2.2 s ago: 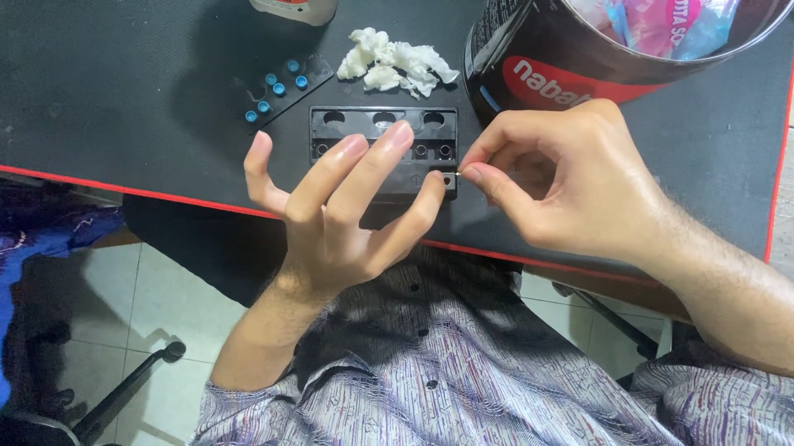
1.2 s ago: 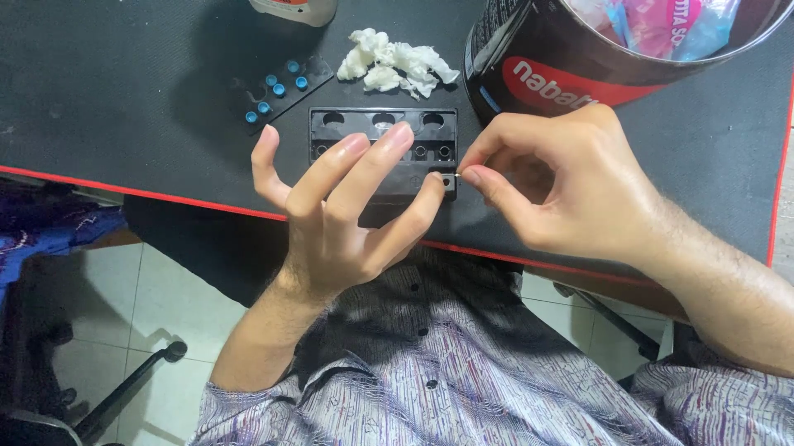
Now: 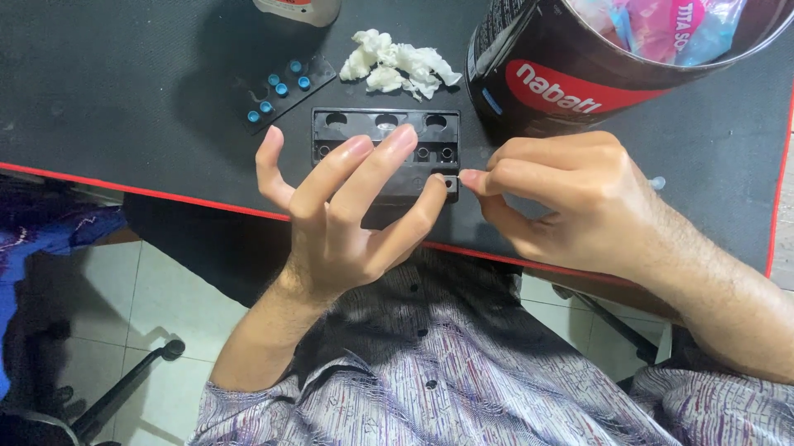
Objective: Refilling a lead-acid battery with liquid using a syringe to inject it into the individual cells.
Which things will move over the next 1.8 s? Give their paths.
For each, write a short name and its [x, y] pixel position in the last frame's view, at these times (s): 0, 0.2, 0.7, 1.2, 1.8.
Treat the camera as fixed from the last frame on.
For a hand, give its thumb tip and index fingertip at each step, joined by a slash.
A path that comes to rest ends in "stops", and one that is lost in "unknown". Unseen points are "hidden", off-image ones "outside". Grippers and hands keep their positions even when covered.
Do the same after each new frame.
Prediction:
small metal needle: [457, 176] [456, 176] [455, 178] [459, 173] [473, 199]
left hand: [426, 159]/[440, 185] [424, 161]/[440, 184] [421, 166]/[440, 184] [442, 199]/[426, 179] [460, 177]/[448, 199]
right hand: [468, 179]/[502, 199] [467, 181]/[503, 200] [467, 178]/[505, 201] [486, 174]/[497, 188] [502, 200]/[498, 205]

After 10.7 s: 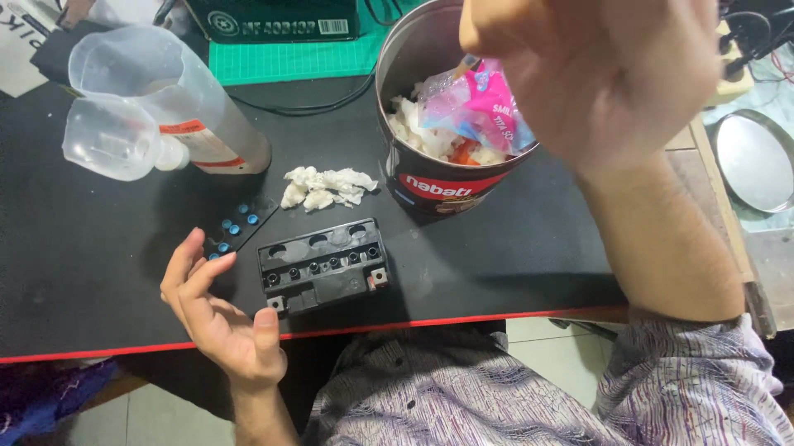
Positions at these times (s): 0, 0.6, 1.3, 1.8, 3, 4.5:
clear plastic syringe: hidden outside outside outside [487, 37] [366, 232]

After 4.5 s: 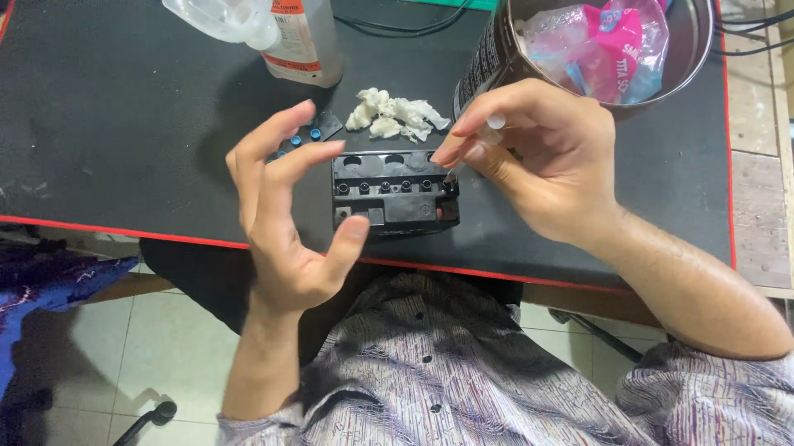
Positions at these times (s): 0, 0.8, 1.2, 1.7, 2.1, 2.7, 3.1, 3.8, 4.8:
clear plastic syringe: [476, 146] [478, 144] [479, 143] [478, 143] [483, 149] [488, 143] [482, 146] [489, 141] [495, 141]
left hand: [361, 212]/[342, 150] [505, 131]/[481, 135] [502, 122]/[470, 127] [482, 89]/[472, 98] [495, 88]/[471, 110] [505, 85]/[497, 97] [490, 73]/[481, 95] [522, 57]/[500, 69] [518, 39]/[523, 85]
right hand: [461, 142]/[463, 129] [465, 150]/[476, 120] [455, 156]/[466, 147] [453, 154]/[455, 139] [454, 162]/[493, 149] [482, 149]/[484, 155] stops

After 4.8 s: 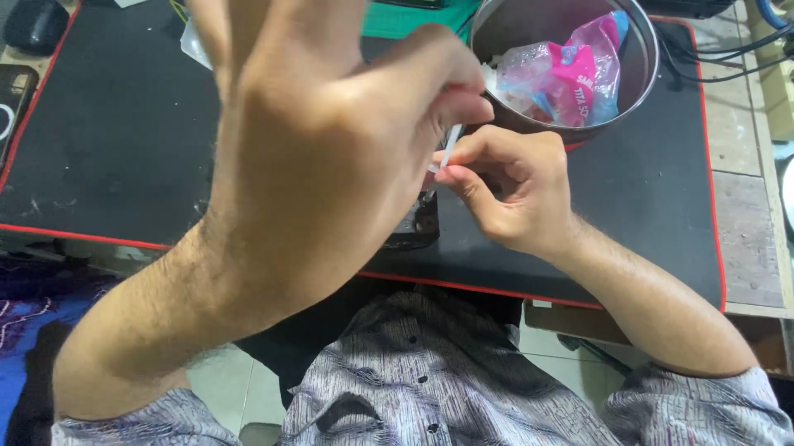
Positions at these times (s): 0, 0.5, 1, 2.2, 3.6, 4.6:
clear plastic syringe: [445, 155] [454, 142] [443, 161] [441, 158] [441, 160] [650, 62]
left hand: [444, 69]/[444, 105] [467, 161]/[453, 130] [443, 134]/[429, 151] [447, 148]/[433, 158] [435, 132]/[427, 142] [295, 176]/[273, 157]
right hand: [444, 167]/[447, 168] [444, 177]/[448, 178] [437, 180]/[431, 162] [428, 185]/[437, 177] [428, 187]/[440, 177] [584, 122]/[566, 102]

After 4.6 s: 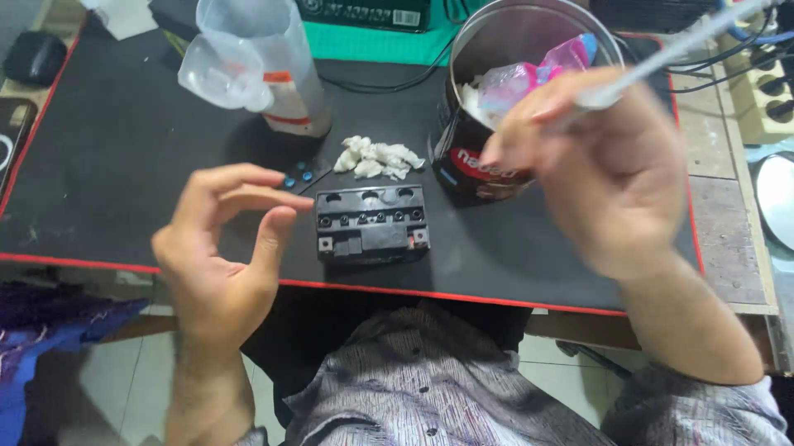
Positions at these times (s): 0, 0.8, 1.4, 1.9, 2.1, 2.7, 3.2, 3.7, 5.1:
clear plastic syringe: [605, 94] outside [760, 0] [727, 7] [695, 42] [711, 39] outside [695, 24] [730, 26]
left hand: [294, 201]/[273, 184] [285, 202]/[294, 201] [290, 207]/[295, 204] [290, 206]/[295, 204] [291, 207]/[295, 204] [292, 207]/[296, 203] [292, 207]/[297, 204] [291, 206]/[297, 204] [365, 271]/[335, 196]
right hand: [553, 147]/[537, 129] outside/[748, 30] outside/[748, 45] outside/[721, 44] [728, 28]/[709, 57] [730, 25]/[710, 64] outside/[682, 43] [758, 15]/[702, 48] [769, 42]/[700, 74]

